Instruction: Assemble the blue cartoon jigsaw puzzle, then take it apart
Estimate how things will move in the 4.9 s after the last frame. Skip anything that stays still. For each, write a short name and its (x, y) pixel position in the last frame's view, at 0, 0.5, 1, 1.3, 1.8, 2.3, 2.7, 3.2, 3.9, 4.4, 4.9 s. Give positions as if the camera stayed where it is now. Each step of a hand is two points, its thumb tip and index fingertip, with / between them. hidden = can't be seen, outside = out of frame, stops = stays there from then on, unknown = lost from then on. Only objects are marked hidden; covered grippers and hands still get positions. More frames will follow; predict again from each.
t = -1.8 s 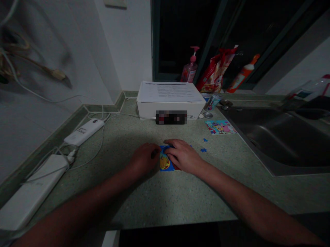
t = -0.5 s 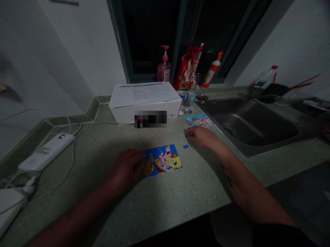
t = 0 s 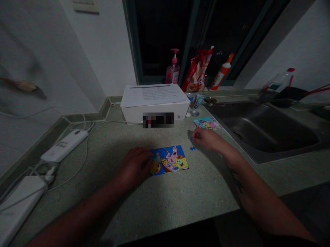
small blue jigsaw piece: (191, 139) (162, 153) (156, 160) (156, 160) (160, 155) (159, 158) hidden hidden hidden hidden hidden
left hand: (149, 160)/(154, 157) (150, 159)/(154, 157) (151, 160)/(153, 158) (151, 159)/(153, 156) (149, 156)/(151, 153) (150, 158)/(152, 154) (150, 158)/(153, 155) (150, 159)/(154, 157) (151, 163)/(156, 162) (152, 167)/(158, 166) (152, 167)/(159, 165)
right hand: (195, 139)/(191, 138) (165, 155)/(161, 152) (158, 162)/(156, 160) (161, 162)/(156, 159) (164, 159)/(161, 155) (163, 162)/(161, 159) (163, 162)/(160, 159) (163, 161)/(160, 160) (162, 160)/(161, 161) (163, 160)/(161, 161) (192, 139)/(189, 141)

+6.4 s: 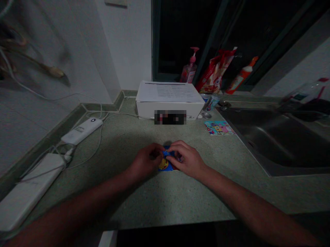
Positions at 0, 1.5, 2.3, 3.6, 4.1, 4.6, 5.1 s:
left hand: (162, 156)/(164, 153) (160, 160)/(167, 158) (171, 173)/(177, 160) (139, 124)/(137, 134) (139, 127)/(135, 136) (141, 128)/(136, 138) (142, 129)/(136, 138)
right hand: (168, 157)/(166, 152) (171, 153)/(167, 153) (185, 140)/(181, 139) (199, 122)/(194, 126) (194, 125)/(193, 135) stops

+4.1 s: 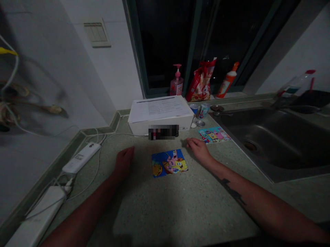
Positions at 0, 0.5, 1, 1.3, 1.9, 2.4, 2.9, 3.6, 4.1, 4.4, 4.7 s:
left hand: (134, 147)/(131, 157) (136, 149)/(132, 158) (136, 149)/(132, 159) (137, 149)/(133, 159) (138, 150)/(133, 159) (139, 150)/(133, 160) (140, 151)/(134, 161) (149, 160)/(147, 162) (160, 178)/(162, 165) (159, 176)/(162, 166) (159, 176)/(162, 163)
right hand: (186, 138)/(188, 147) (186, 140)/(187, 149) (186, 140)/(187, 149) (186, 140)/(187, 148) (185, 140)/(186, 149) (185, 140)/(186, 149) (186, 141)/(186, 149) (185, 141)/(185, 149) (175, 168)/(171, 155) (174, 166)/(172, 153) (185, 147)/(185, 141)

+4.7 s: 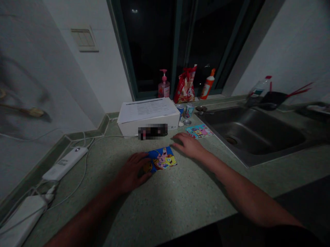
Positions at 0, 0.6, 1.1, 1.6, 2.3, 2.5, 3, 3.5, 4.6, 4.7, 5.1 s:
dark blue cartoon jigsaw puzzle: (159, 159) (160, 159) (160, 158) (178, 148) (197, 131) stops
turquoise cartoon jigsaw puzzle: (200, 132) (201, 139) (206, 169) (209, 171) (209, 170) (209, 170) (210, 170) (201, 169) (159, 165) stops
left hand: (150, 173)/(152, 160) (154, 177)/(159, 163) (161, 179)/(165, 165) (181, 164)/(183, 153) (203, 142)/(202, 136) (204, 141)/(202, 135) (205, 141)/(204, 134) (185, 155)/(188, 145) (153, 177)/(154, 160) (153, 176)/(153, 159) (153, 173)/(154, 157)
right hand: (174, 144)/(174, 139) (194, 147)/(195, 137) (198, 184)/(196, 167) (202, 184)/(198, 172) (204, 185)/(198, 172) (205, 185)/(198, 172) (205, 185)/(199, 172) (197, 185)/(191, 173) (166, 159)/(161, 154) stops

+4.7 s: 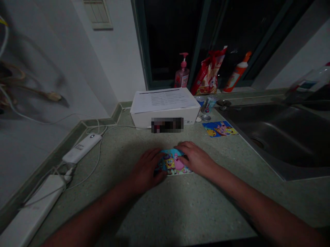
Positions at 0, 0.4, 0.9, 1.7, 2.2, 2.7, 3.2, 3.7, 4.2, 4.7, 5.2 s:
left hand: (164, 173)/(165, 155) (165, 170)/(166, 153) (164, 166)/(165, 152) (164, 167)/(166, 155) (165, 177)/(169, 160) (167, 176)/(168, 158) (167, 176)/(167, 158) (167, 174)/(170, 163) (164, 168)/(165, 163) (170, 177)/(170, 160) (166, 168)/(167, 167)
right hand: (180, 156)/(174, 149) (180, 155)/(173, 149) (182, 153)/(173, 150) (186, 149)/(179, 146) (181, 156)/(173, 150) (181, 152)/(175, 153) (180, 160)/(175, 154) (177, 166)/(173, 157) (176, 160)/(174, 160) (178, 152)/(173, 150) (170, 172)/(166, 165)

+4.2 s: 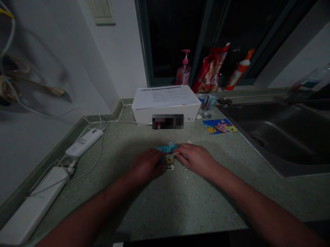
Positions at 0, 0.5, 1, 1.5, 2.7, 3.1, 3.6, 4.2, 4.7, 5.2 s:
left hand: (164, 163)/(166, 158) (170, 172)/(170, 155) (166, 162)/(167, 161) (163, 160)/(168, 156) (160, 148)/(162, 146) (162, 149)/(164, 149) (164, 153)/(167, 147) (160, 152)/(164, 150) (162, 169)/(167, 157) (162, 160)/(167, 155)
right hand: (176, 155)/(174, 156) (178, 147)/(173, 146) (170, 166)/(166, 159) (173, 154)/(171, 154) (172, 150)/(167, 146) (171, 150)/(169, 151) (172, 151)/(168, 148) (171, 155)/(167, 147) (174, 155)/(168, 152) (182, 156)/(176, 148)

